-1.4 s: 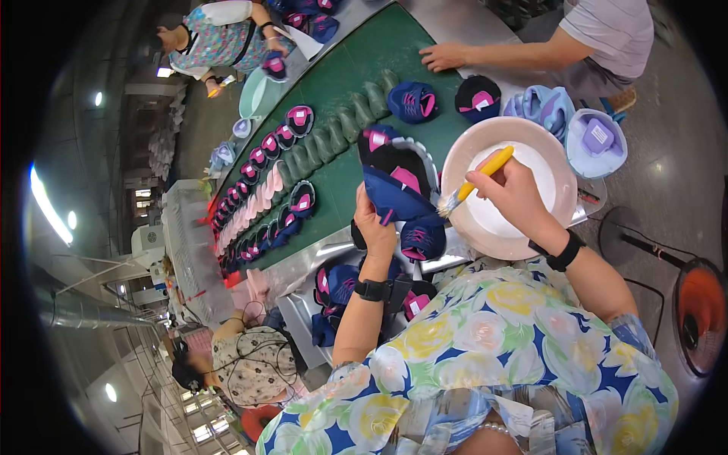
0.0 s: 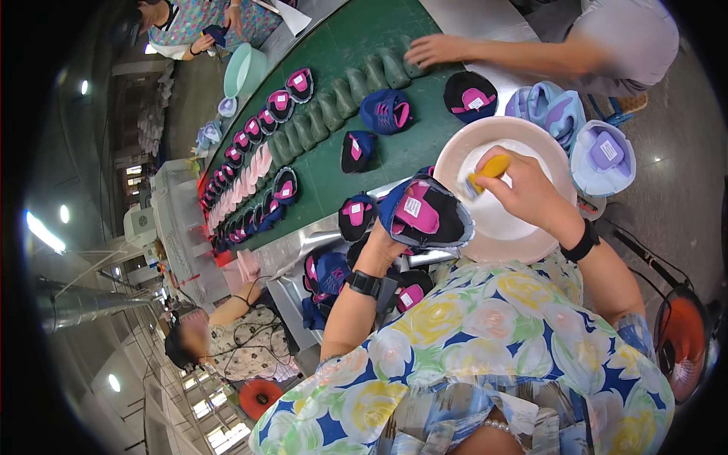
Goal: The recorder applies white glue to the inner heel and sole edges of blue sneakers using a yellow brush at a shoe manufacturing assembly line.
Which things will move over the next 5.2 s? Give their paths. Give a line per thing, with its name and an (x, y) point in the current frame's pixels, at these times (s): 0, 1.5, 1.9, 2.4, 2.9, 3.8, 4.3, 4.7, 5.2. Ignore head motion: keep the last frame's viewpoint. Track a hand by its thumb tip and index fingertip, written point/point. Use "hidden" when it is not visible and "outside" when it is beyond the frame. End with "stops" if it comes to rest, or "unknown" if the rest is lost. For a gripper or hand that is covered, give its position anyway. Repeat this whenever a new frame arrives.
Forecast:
yellow glue brush: (487, 174) (464, 188) (464, 189) (499, 192) (513, 199) (515, 198) (471, 210) (520, 164) (508, 179)
navy and pink sneaker upper: (425, 213) (335, 188) (300, 187) (284, 187) stops
navy and pink sneaker upper: (358, 150) (358, 150) (358, 150) (358, 150) (320, 181) (335, 232) (345, 261) stops
navy and pink sneaker upper: (387, 111) (387, 111) (387, 111) (387, 111) (387, 111) (358, 124) (333, 150) (431, 194) (442, 169)
left hand: (409, 189)/(430, 182) (337, 199)/(326, 190) (300, 196)/(297, 192) (308, 184)/(302, 183) (307, 194)/(300, 176) (360, 136)/(351, 124) (329, 159)/(321, 150) (415, 195)/(414, 168) (424, 178)/(408, 152)
right hand: (478, 184)/(480, 174) (469, 189)/(468, 181) (465, 188)/(466, 180) (502, 189)/(503, 180) (517, 198)/(518, 190) (517, 199)/(518, 195) (475, 214)/(474, 208) (520, 171)/(521, 158) (502, 175)/(507, 176)

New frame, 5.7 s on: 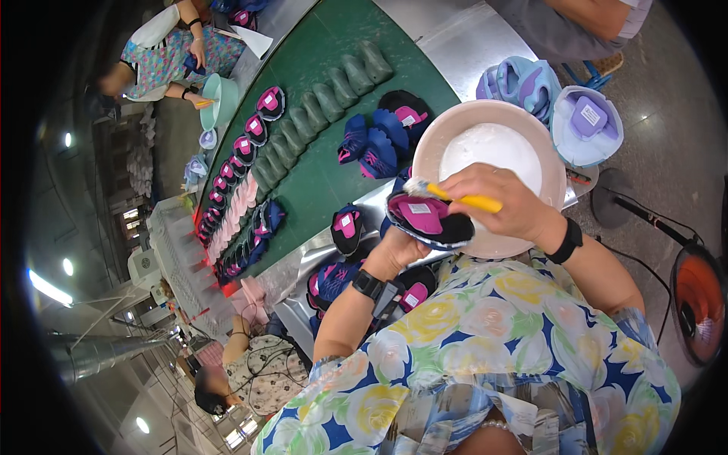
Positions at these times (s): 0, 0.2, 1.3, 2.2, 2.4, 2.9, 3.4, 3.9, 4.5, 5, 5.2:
yellow glue brush: (455, 197) (439, 203) (448, 178) (456, 188) (474, 176) (468, 202) (486, 173) (483, 147) (467, 149) (464, 165) (435, 202)
navy and pink sneaker upper: (429, 221) (433, 223) (386, 211) (275, 211) (268, 213) stops
navy and pink sneaker upper: (353, 138) (353, 138) (353, 138) (353, 138) (320, 155) (335, 152) (348, 202) (358, 190) (390, 162) (399, 201) (423, 222)
left hand: (415, 196)/(446, 205) (428, 201)/(455, 210) (381, 200)/(379, 180) (288, 231)/(276, 229) (341, 163)/(336, 144) (368, 161)/(362, 147) (376, 214)/(379, 193) (349, 196)/(340, 171) (374, 184)/(353, 162) (388, 177)/(417, 176) (420, 191)/(451, 196)
right hand: (456, 206)/(452, 195) (442, 210)/(437, 201) (452, 187)/(450, 174) (460, 186)/(459, 179) (476, 174)/(477, 168) (475, 205)/(474, 199) (486, 175)/(489, 170) (483, 152)/(486, 140) (456, 146)/(469, 147) (464, 175)/(464, 160) (435, 212)/(426, 203)

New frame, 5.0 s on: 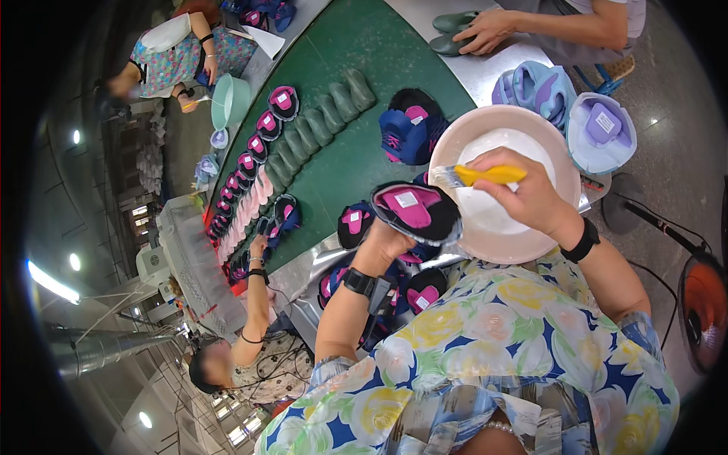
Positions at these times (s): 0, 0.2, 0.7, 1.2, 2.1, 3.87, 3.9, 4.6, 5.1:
yellow glue brush: (480, 175) (452, 212) (447, 181) (446, 197) (469, 183) (499, 172) (493, 169) (499, 184) (489, 204)
navy and pink sneaker upper: (416, 212) (440, 233) (430, 215) (420, 213) (327, 207) (285, 212) stops
navy and pink sneaker upper: hidden hidden hidden (381, 115) (381, 115) (378, 197) (382, 199) (426, 177) (452, 224)
left hand: (403, 184)/(432, 183) (435, 198)/(465, 204) (416, 193)/(443, 193) (399, 191)/(419, 180) (332, 216)/(321, 209) (358, 200)/(357, 178) (360, 202)/(360, 180) (418, 186)/(398, 160) (451, 202)/(476, 216)
right hand: (480, 186)/(481, 170) (451, 222)/(443, 213) (450, 190)/(452, 177) (458, 204)/(451, 196) (477, 183)/(473, 175) (501, 180)/(501, 171) (498, 175)/(498, 166) (493, 180)/(499, 182) (490, 217)/(487, 204)

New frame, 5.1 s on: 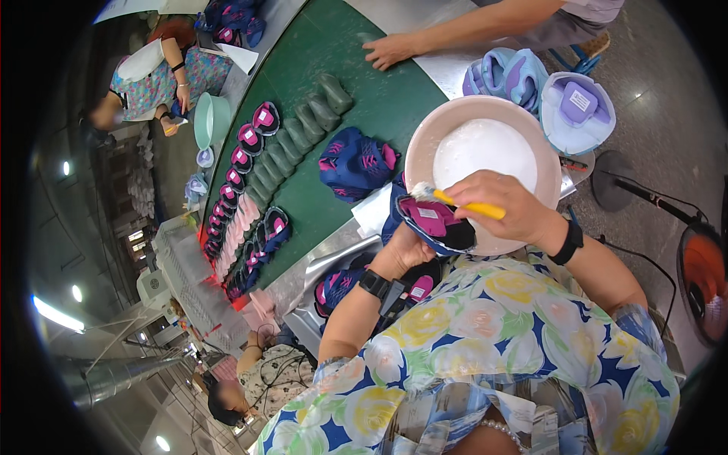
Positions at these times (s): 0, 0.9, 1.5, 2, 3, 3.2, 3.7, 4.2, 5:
yellow glue brush: (460, 201) (450, 186) (469, 173) (476, 178) (493, 173) (489, 175) (473, 201) (472, 145) (473, 155)
navy and pink sneaker upper: (433, 222) (428, 209) (405, 200) (316, 218) hidden hidden hidden hidden hidden
bunch of navy sneaker uppers: (356, 164) (356, 164) (356, 164) (356, 164) (329, 266) (351, 281) hidden hidden hidden
navy and pink sneaker upper: (418, 194) (418, 194) (418, 194) (418, 194) (418, 194) (418, 194) (414, 205) (396, 202) (395, 173)
left hand: (429, 201)/(455, 212) (401, 190)/(420, 183) (376, 188)/(380, 172) (310, 233)/(305, 226) (325, 291)/(309, 270) (343, 282)/(324, 263) (409, 199)/(399, 196) (383, 204)/(378, 182) (386, 182)/(374, 161)
right hand: (461, 214)/(457, 202) (458, 197)/(454, 186) (471, 179)/(471, 168) (481, 177)/(479, 170) (496, 171)/(495, 164) (490, 175)/(492, 169) (478, 208)/(476, 201) (476, 152)/(474, 142) (469, 156)/(474, 150)

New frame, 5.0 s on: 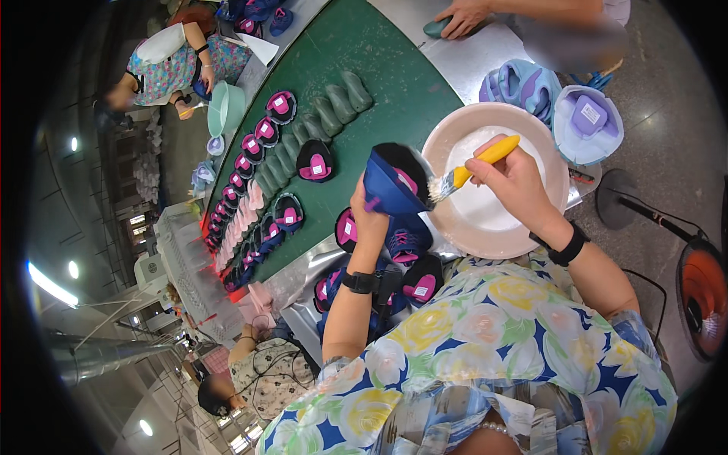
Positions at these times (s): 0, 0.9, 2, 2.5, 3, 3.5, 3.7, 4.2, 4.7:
yellow glue brush: (474, 166) (467, 164) (467, 158) (460, 163) (475, 174) (486, 180) (461, 201) (490, 187) (477, 139)
navy and pink sneaker upper: (398, 179) (425, 215) (346, 193) (289, 209) stops
navy and pink sneaker upper: (315, 162) (315, 162) (315, 162) (315, 162) (326, 159) (379, 183) (382, 191) (366, 183) (411, 182)
left hand: (389, 187)/(379, 165) (409, 192)/(428, 187) (354, 210)/(343, 200) (306, 219)/(295, 220) (325, 172)/(319, 178) (380, 204)/(369, 178) (393, 219)/(387, 198) (357, 185)/(353, 164) (400, 200)/(397, 179)
right hand: (471, 166)/(476, 161) (464, 177)/(461, 163) (470, 163)/(467, 157) (462, 156)/(462, 150) (477, 168)/(479, 160) (487, 183)/(488, 177) (463, 204)/(462, 197) (491, 192)/(488, 185) (470, 143)/(481, 138)

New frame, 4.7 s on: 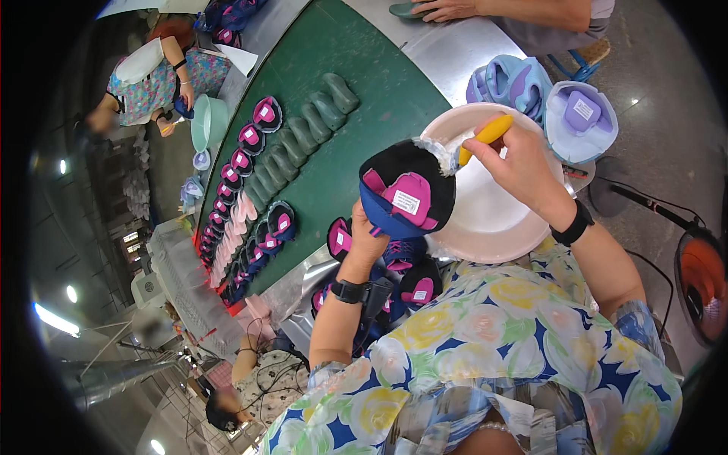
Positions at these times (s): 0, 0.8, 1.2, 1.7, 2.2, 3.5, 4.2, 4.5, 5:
yellow glue brush: (478, 141) (444, 191) (446, 183) (421, 183) (439, 179) (489, 152) (467, 185) (474, 201) (463, 142)
navy and pink sneaker upper: (407, 189) (414, 220) (416, 226) (397, 223) (345, 196) (285, 219) stops
navy and pink sneaker upper: (341, 239) (341, 239) (341, 239) (341, 239) (341, 239) (341, 239) (385, 234) (360, 218) (402, 196)
left hand: (397, 209)/(393, 187) (401, 199)/(429, 200) (394, 205)/(419, 202) (380, 208)/(390, 191) (343, 209)/(327, 198) (293, 241)/(296, 241) (378, 241)/(368, 230) (353, 216)/(345, 198) (400, 205)/(378, 173)
right hand: (470, 146)/(481, 139) (448, 202)/(446, 188) (443, 193)/(444, 181) (424, 199)/(417, 184) (444, 181)/(440, 173) (491, 143)/(490, 134) (467, 190)/(467, 184) (476, 206)/(474, 198) (458, 148)/(465, 139)

